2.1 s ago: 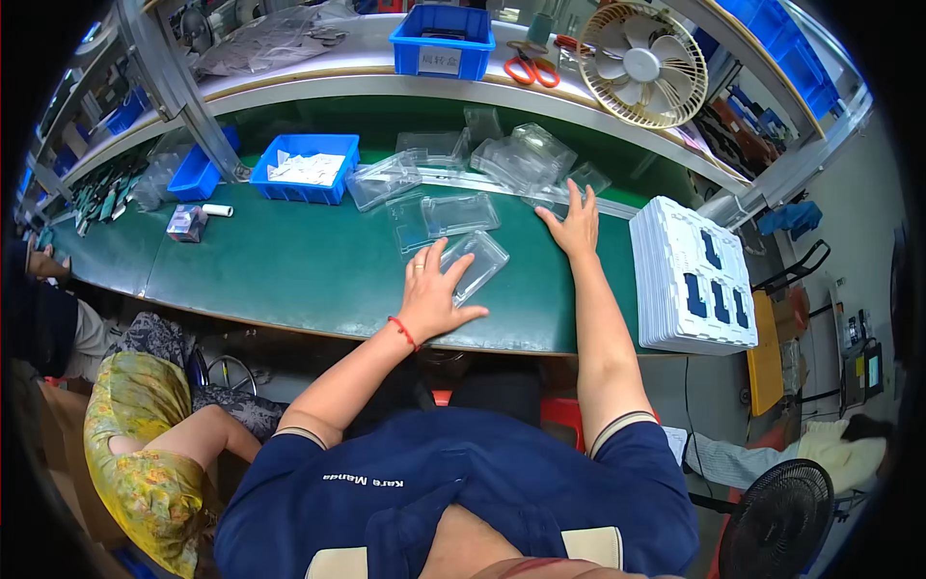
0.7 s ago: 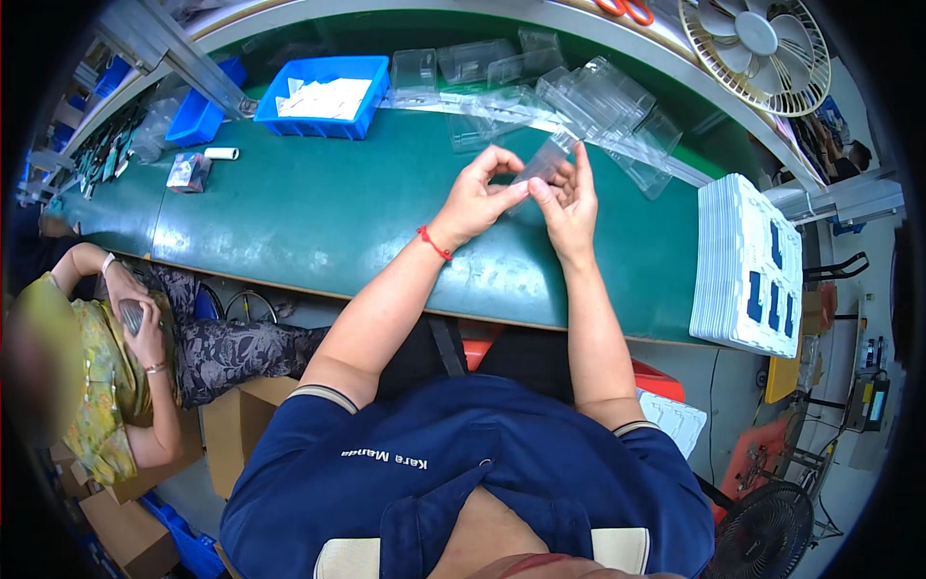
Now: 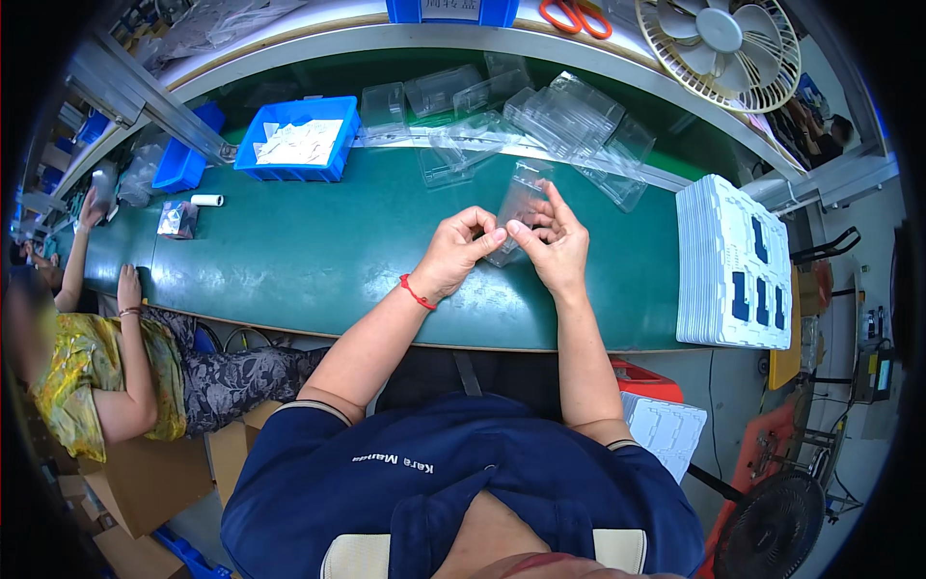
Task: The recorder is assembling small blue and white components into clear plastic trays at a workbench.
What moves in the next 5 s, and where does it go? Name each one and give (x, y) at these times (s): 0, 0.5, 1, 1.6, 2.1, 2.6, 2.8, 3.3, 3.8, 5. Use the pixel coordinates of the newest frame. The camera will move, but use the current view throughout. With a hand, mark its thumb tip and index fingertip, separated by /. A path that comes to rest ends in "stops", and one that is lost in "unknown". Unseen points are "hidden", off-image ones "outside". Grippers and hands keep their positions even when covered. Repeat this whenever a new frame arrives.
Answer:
clear plastic tray: hidden (595, 253) (634, 273) stops
clear plastic tray: hidden hidden (547, 224) (504, 261) (523, 264) (580, 241) (581, 243) stops
clear plastic tray: (518, 211) (520, 213) (491, 219) (460, 224) (463, 226) (472, 226) (465, 214) (459, 228) (440, 244) (428, 263)
left hand: (502, 233)/(491, 234) (492, 226)/(494, 230) (467, 235)/(469, 236) (478, 264)/(487, 254) (504, 285)/(505, 287) (516, 256)/(521, 265) (485, 253)/(484, 248) (417, 244)/(406, 227) (416, 240)/(420, 237) (407, 244)/(416, 249)
right hand: (512, 225)/(546, 184) (574, 257)/(618, 232) (531, 234)/(562, 202) (484, 289)/(517, 220) (498, 288)/(519, 228) (568, 253)/(593, 223) (527, 253)/(549, 221) (458, 273)/(463, 255) (447, 291)/(443, 263) (425, 256)/(444, 264)

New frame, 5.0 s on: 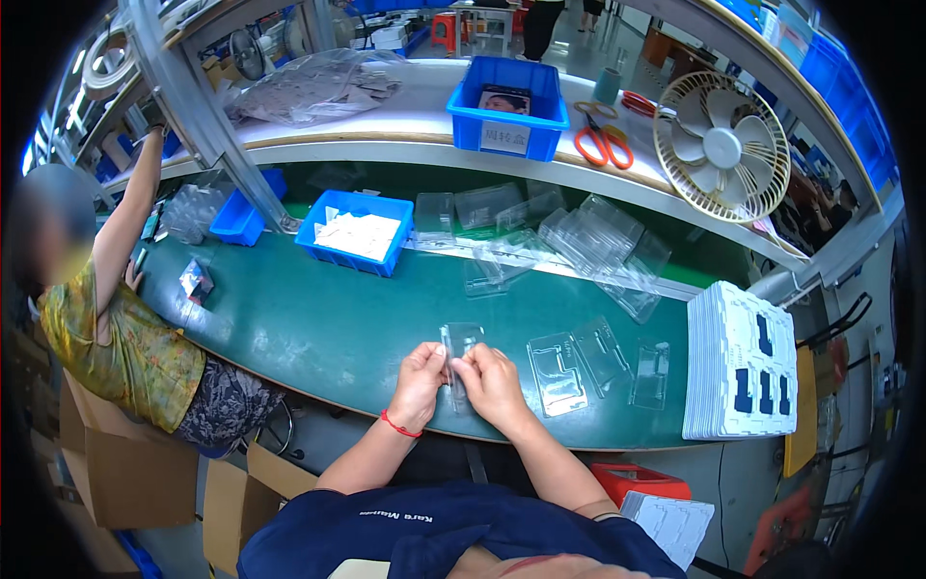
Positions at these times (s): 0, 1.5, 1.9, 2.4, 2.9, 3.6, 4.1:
clear plastic tray: (651, 375) (651, 375) (651, 375) (637, 381) (633, 395) stops
clear plastic tray: (469, 355) (498, 369) stops
clear plastic tray: (459, 365) (451, 346) stops
left hand: (442, 346)/(449, 351) (396, 486)/(457, 358) (467, 458)/(479, 389) (478, 422)/(490, 382) (471, 409)/(474, 367) (458, 387)/(461, 356) (458, 384)/(461, 361)
right hand: (458, 359)/(473, 368) (453, 420)/(453, 391) (539, 438)/(570, 372) (595, 423)/(613, 378) (782, 378)/(790, 384) (756, 377)/(771, 385) (728, 380)/(748, 381)

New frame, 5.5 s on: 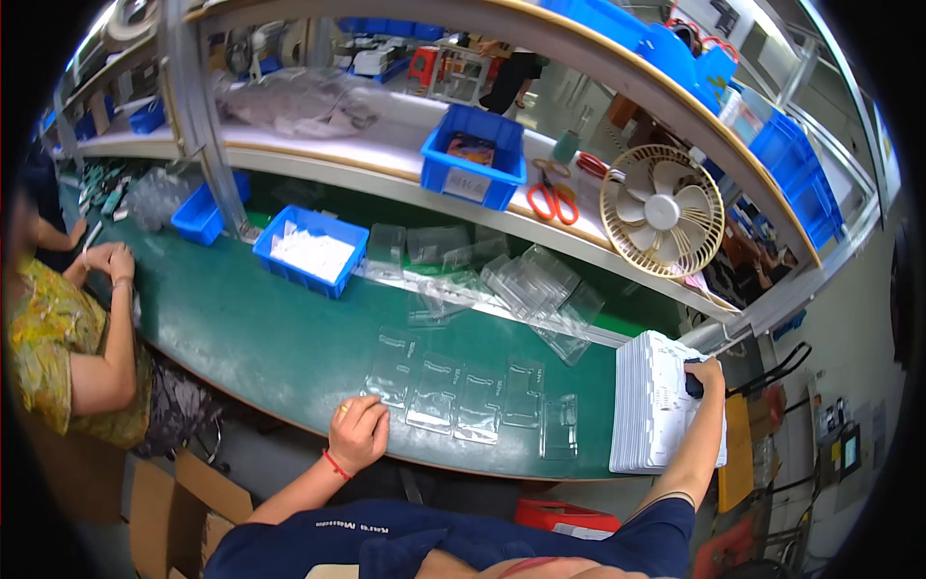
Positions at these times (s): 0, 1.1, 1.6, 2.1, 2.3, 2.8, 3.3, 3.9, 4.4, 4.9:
blue L-shaped component: hidden (401, 406) (393, 400) (380, 369) (338, 349) stops
blue L-shaped component: hidden (369, 418) (350, 410) (334, 403) (342, 402) (421, 387) (371, 373) stops
blue L-shaped component: hidden (375, 407) (345, 403) (319, 399) (322, 400) (381, 410) (445, 411) (417, 373) stops
blue L-shaped component: (694, 381) (385, 396) (346, 399) (309, 402) (309, 403) (362, 409) (404, 416) (455, 422) (518, 395) (468, 380)
left hand: (383, 413)/(382, 406) (433, 414)/(448, 399) (385, 417)/(401, 396) (348, 408)/(356, 389) (352, 410)/(359, 394) (396, 429)/(402, 399) (432, 436)/(424, 399) (462, 440)/(457, 403) (467, 445)/(469, 404) (427, 415)/(424, 376)
right hand: (683, 368)/(702, 359) (430, 395)/(428, 369) (431, 372)/(432, 344) (395, 358)/(402, 335) (407, 354)/(421, 330) (441, 379)/(448, 361) (455, 403)/(459, 379) (457, 422)/(460, 407) (520, 392)/(534, 375) (433, 427)/(457, 387)

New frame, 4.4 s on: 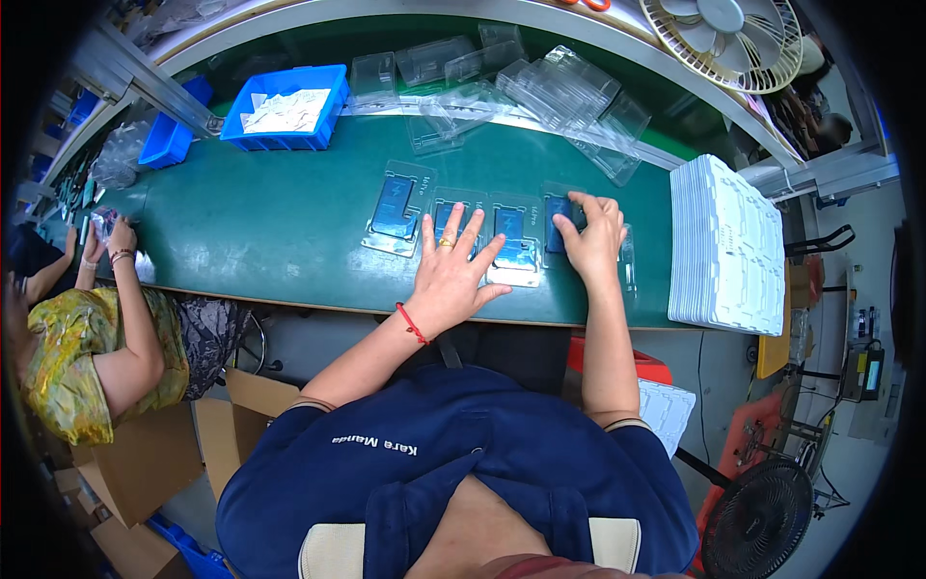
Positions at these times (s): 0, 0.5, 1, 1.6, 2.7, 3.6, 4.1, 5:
blue L-shaped component: (558, 223) (488, 208) stops
white triangular piece: hidden hidden hidden (290, 82) (341, 207) (338, 215) stops
white triangular piece: hidden hidden hidden hidden (314, 226) (366, 215) (398, 209) (398, 209)
white triangular piece: hidden hidden hidden hidden hidden (391, 248) (413, 235) (419, 228)
white triangular piece: hidden hidden hidden hidden hidden (410, 223) (424, 222) (444, 221)
left hand: (506, 289)/(501, 239) (454, 259)/(443, 213) (323, 105)/(315, 87) (280, 83)/(282, 80) (325, 233)/(325, 220) (403, 237)/(402, 207) (423, 226)/(426, 210) (424, 220)/(430, 208)
right hand: (560, 219)/(575, 198) (464, 272)/(485, 220) (450, 262)/(466, 214) (451, 261)/(471, 212) (347, 208)/(353, 204) (436, 211)/(434, 206) (446, 208)/(439, 202) (477, 214)/(477, 211)

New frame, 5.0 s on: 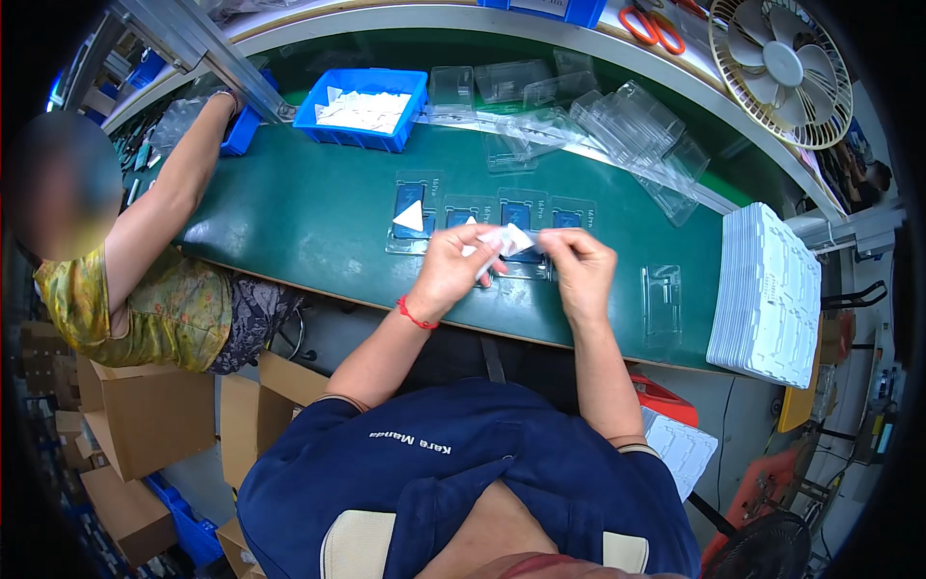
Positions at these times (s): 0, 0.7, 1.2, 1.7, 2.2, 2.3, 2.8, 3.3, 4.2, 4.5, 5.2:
clear plastic tray: (572, 224) (562, 233) (350, 205) (334, 202) (320, 199) stops
clear plastic tray: (521, 217) (505, 236) (316, 210) (280, 203) stops
clear plastic tray: (463, 214) (441, 231) (281, 189) (253, 189) stops
clear plastic tray: (414, 211) (396, 210) (258, 184) (229, 188) stops
blue L-shaped component: (409, 204) (396, 200) (323, 191) (269, 186) (231, 184) stops
blue L-shaped component: (459, 219) (436, 226) (350, 204) (293, 193) (255, 186) stops
blue L-shaped component: (517, 217) (501, 227) (314, 204) (297, 201) (282, 198) stops
blue L-shaped component: (567, 223) (560, 232) (470, 214) (387, 201) (320, 195) stops
white triangular piece: (409, 217) (392, 216) (253, 185) (228, 190) stops
white triangular piece: (470, 221) (459, 237) (288, 188) (249, 191) stops
white triangular piece: (489, 243) (501, 239) (312, 210) (274, 206) stops
white triangular piece: (517, 240) (551, 246) (351, 205) (332, 205) (312, 205) stops
white molded tray: (783, 295) (783, 295) (783, 295) (783, 295) (788, 304) (790, 312) (812, 344) (675, 474) (667, 465) (685, 474) (685, 474)
left hand: (495, 236)/(501, 225) (473, 237)/(452, 195) (303, 190)/(293, 174) (357, 195)/(348, 160) (612, 346)/(648, 324) (608, 338)/(641, 314) (605, 324)/(621, 299) (603, 312)/(616, 295) (604, 316)/(620, 297) (614, 278)/(631, 248) (566, 180)/(540, 181)
right hand: (546, 238)/(547, 235) (520, 292)/(525, 232) (341, 244)/(339, 193) (625, 253)/(649, 212) (751, 305)/(767, 295) (752, 302)/(768, 292) (795, 367)/(808, 361) (636, 488)/(659, 477) (607, 474)/(649, 463) (650, 373)/(665, 370) (632, 253)/(675, 231)

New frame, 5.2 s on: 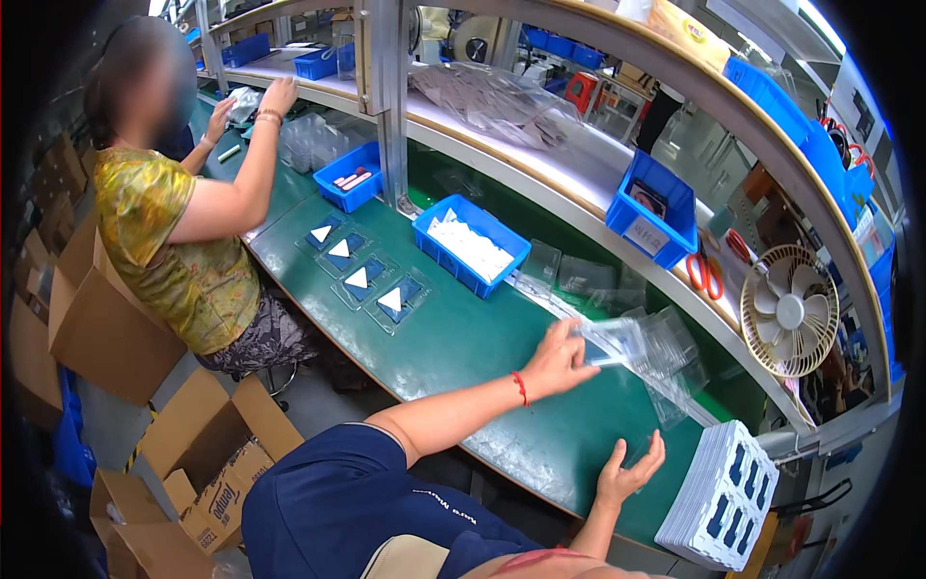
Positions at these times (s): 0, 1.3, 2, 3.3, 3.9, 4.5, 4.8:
clear plastic tray: hidden (623, 429) (652, 456) stops
clear plastic tray: hidden hidden (586, 415) (616, 436) stops
clear plastic tray: (608, 343) (586, 412) (575, 402) (537, 369) (536, 384) stops
clear plastic tray: hidden hidden hidden (593, 315) (583, 305) (490, 342) (514, 362)
left hand: (594, 371)/(573, 365) (591, 394)/(586, 402) (577, 393)/(573, 402) (503, 385)/(498, 396) (561, 309)/(565, 308) (485, 307)/(488, 295) (511, 339)/(515, 308)
right hand: (622, 440)/(662, 430) (605, 420)/(642, 419) (575, 404)/(608, 388) (507, 420)/(533, 394) (499, 418)/(519, 398) (608, 448)/(642, 439) (651, 462)/(672, 461)

